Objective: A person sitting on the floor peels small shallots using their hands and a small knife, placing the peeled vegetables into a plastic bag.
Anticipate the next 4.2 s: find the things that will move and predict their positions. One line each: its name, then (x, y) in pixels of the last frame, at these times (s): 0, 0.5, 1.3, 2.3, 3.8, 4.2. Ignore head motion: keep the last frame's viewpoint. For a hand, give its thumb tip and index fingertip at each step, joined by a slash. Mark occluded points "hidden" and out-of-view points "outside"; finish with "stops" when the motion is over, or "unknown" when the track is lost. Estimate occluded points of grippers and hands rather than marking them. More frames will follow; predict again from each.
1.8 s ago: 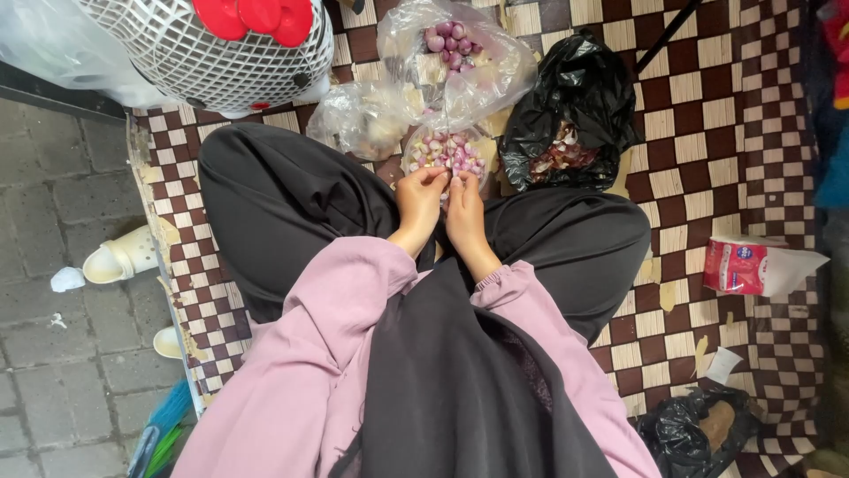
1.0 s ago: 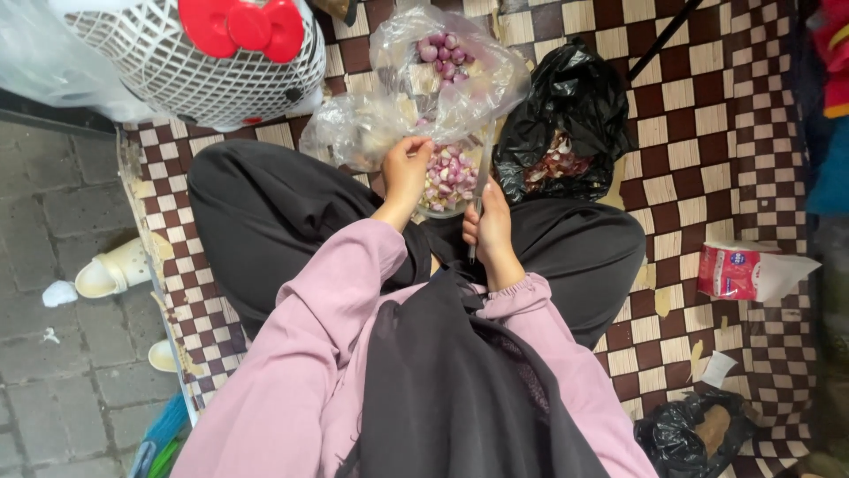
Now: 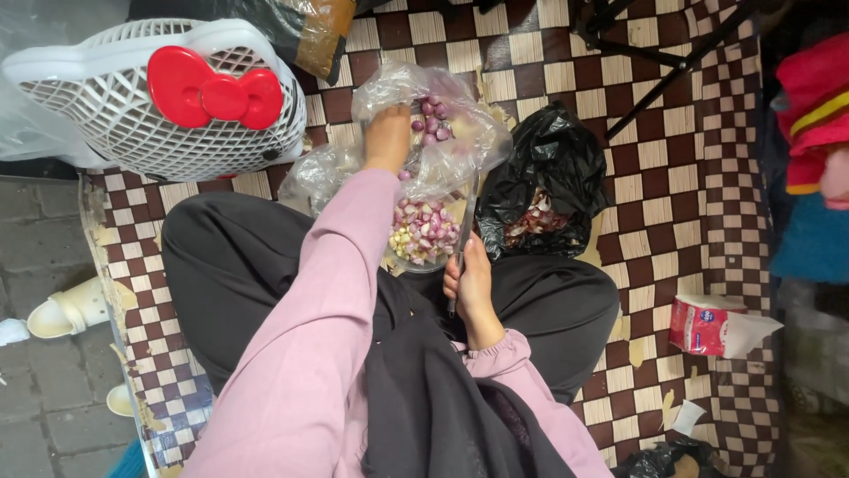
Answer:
small kitchen knife: (466, 231) (461, 233) (441, 240) (441, 241) (431, 242) (433, 240)
small purple shallot: hidden (434, 192) (442, 238) (418, 236) (423, 248) (408, 227)
left hand: (400, 119)/(404, 115) (434, 195)/(430, 183) (436, 243)/(434, 231) (422, 238)/(410, 220) (428, 254)/(421, 239) (405, 229)/(400, 216)
right hand: (474, 240)/(466, 226) (470, 248)/(465, 230) (447, 263)/(443, 243) (453, 253)/(449, 230) (440, 247)/(426, 253) (442, 251)/(435, 233)

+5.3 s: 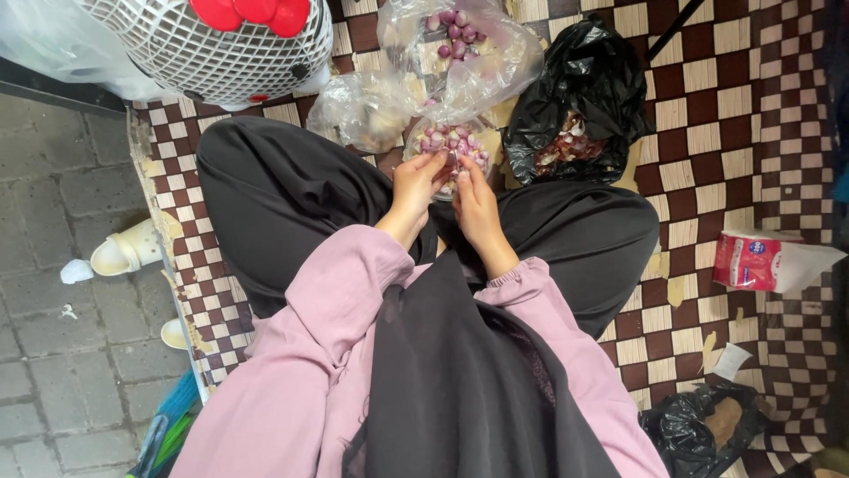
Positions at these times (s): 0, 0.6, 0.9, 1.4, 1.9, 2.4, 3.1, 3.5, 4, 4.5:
left hand: (444, 151)/(444, 150) (451, 157)/(448, 145) (456, 169)/(450, 150) (450, 166)/(443, 155) (427, 158)/(429, 157) (437, 158)/(428, 149) (438, 158)/(436, 154) (436, 162)/(432, 158) (442, 166)/(438, 159) (446, 169)/(440, 159)
right hand: (464, 175)/(454, 160) (461, 173)/(458, 156) (467, 169)/(460, 164) (462, 169)/(455, 167) (458, 169)/(459, 165) (471, 161)/(467, 138) (456, 175)/(449, 156) (444, 181)/(442, 160) (446, 174)/(446, 160) (456, 169)/(447, 166)

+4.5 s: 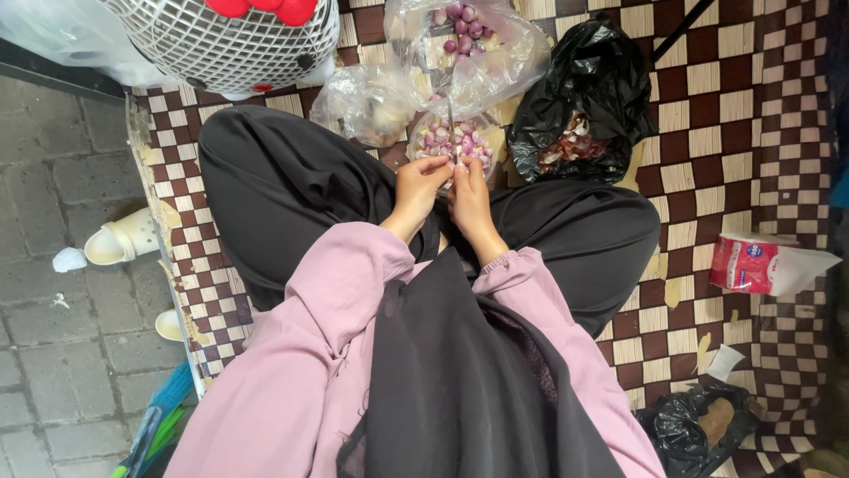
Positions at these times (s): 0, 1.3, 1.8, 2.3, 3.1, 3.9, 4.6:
small kitchen knife: (454, 151) (475, 149) (480, 147) (481, 155) (475, 143) (462, 138) (457, 148)
left hand: (452, 165)/(445, 154) (432, 113)/(435, 99) (450, 38)/(450, 19) (450, 29)/(450, 27) (466, 151)/(458, 129) (464, 156)/(457, 142) (447, 160)/(445, 156)
right hand: (462, 165)/(453, 161) (486, 160)/(482, 140) (491, 153)/(485, 143) (495, 147)/(483, 139) (488, 164)/(476, 148) (473, 173)/(472, 152) (466, 163)/(464, 159)

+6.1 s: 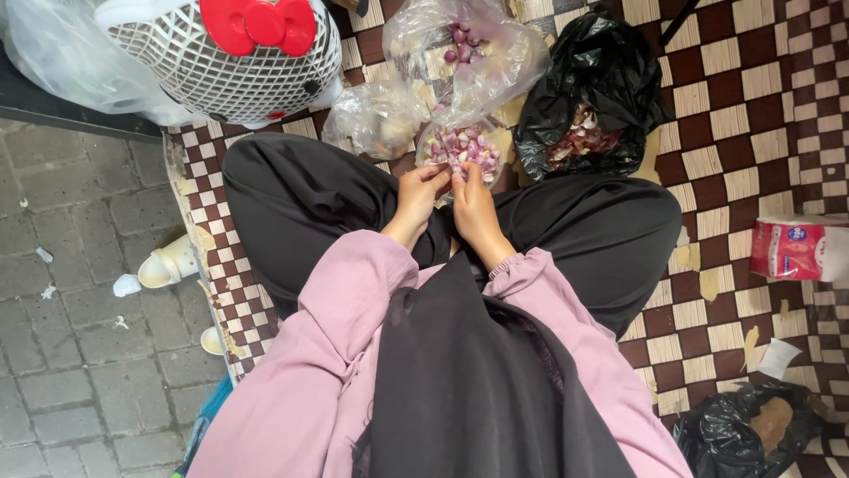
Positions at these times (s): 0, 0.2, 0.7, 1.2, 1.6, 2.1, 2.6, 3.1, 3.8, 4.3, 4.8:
small kitchen knife: (451, 162) (453, 163) (470, 158) (477, 164) (477, 165) (461, 154) (457, 157) (448, 162) (450, 164) (460, 162) (458, 158)
left hand: (450, 170)/(448, 164) (451, 170)/(447, 165) (450, 173)/(448, 166) (440, 161)/(440, 152) (452, 175)/(449, 161) (451, 157)/(454, 147) (453, 162)/(456, 156) (449, 169)/(451, 158) (449, 175)/(449, 164) (446, 158)/(443, 150) (447, 158)/(446, 151)
right hand: (457, 176)/(458, 166) (458, 175)/(457, 169) (474, 167)/(471, 166) (484, 165)/(483, 148) (486, 166)/(481, 150) (472, 175)/(464, 155) (463, 182)/(461, 157) (454, 178)/(454, 155) (455, 177)/(455, 158) (469, 170)/(467, 158) (469, 167)/(464, 158)

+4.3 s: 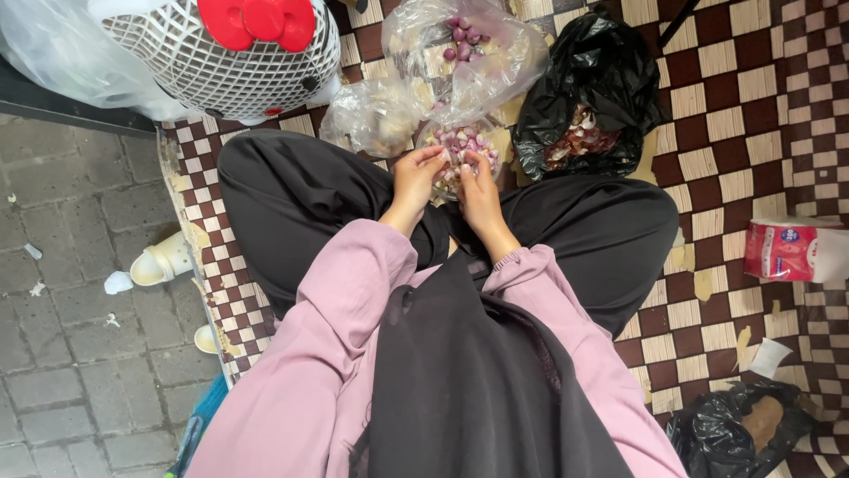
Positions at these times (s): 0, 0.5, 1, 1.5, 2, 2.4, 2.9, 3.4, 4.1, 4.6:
small kitchen knife: (458, 159) (456, 155) (470, 150) (506, 135) (507, 135) (492, 147) (462, 157) (452, 153) (458, 159) (502, 155)
small purple shallot: hidden hidden hidden hidden hidden (452, 101) (458, 154) (459, 162) (459, 165) hidden
left hand: (444, 155)/(441, 147) (445, 155)/(444, 148) (450, 151)/(448, 142) (445, 54)/(454, 49) (441, 64)/(443, 49) (461, 115)/(455, 88) (457, 159)/(452, 147) (454, 167)/(450, 156) (454, 169)/(451, 159) (450, 101)/(451, 83)
right hand: (467, 167)/(465, 155) (468, 165)/(462, 155) (479, 164)/(477, 145) (509, 159)/(503, 143) (510, 157)/(502, 142) (498, 163)/(490, 146) (471, 179)/(466, 155) (460, 181)/(461, 154) (467, 173)/(466, 163) (510, 159)/(509, 142)

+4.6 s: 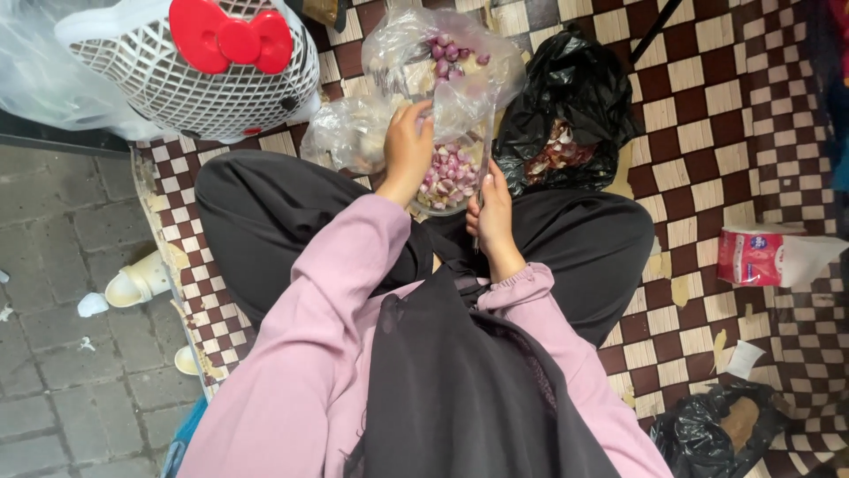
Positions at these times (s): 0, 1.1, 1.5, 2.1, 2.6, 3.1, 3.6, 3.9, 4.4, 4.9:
small kitchen knife: (483, 173) (482, 159) (479, 161) (452, 176) (441, 169) (450, 170) (457, 180) (443, 175) (437, 176) (453, 175)
small purple shallot: hidden hidden (431, 98) (450, 170) (448, 181) (445, 184) (418, 172) (434, 179) (440, 181) (429, 179)
left hand: (431, 121)/(431, 104) (443, 87)/(437, 66) (426, 95)/(425, 88) (448, 180)/(443, 166) (439, 185)/(439, 173) (449, 192)/(447, 176) (412, 171)/(411, 162) (429, 175)/(427, 172) (437, 181)/(435, 178) (424, 178)/(424, 174)
right hand: (491, 177)/(490, 160) (488, 169)/(483, 156) (486, 174)/(482, 158) (463, 193)/(458, 173) (449, 194)/(452, 180) (457, 184)/(450, 187) (464, 179)/(457, 167) (454, 189)/(448, 171) (442, 193)/(442, 180) (459, 184)/(456, 180)

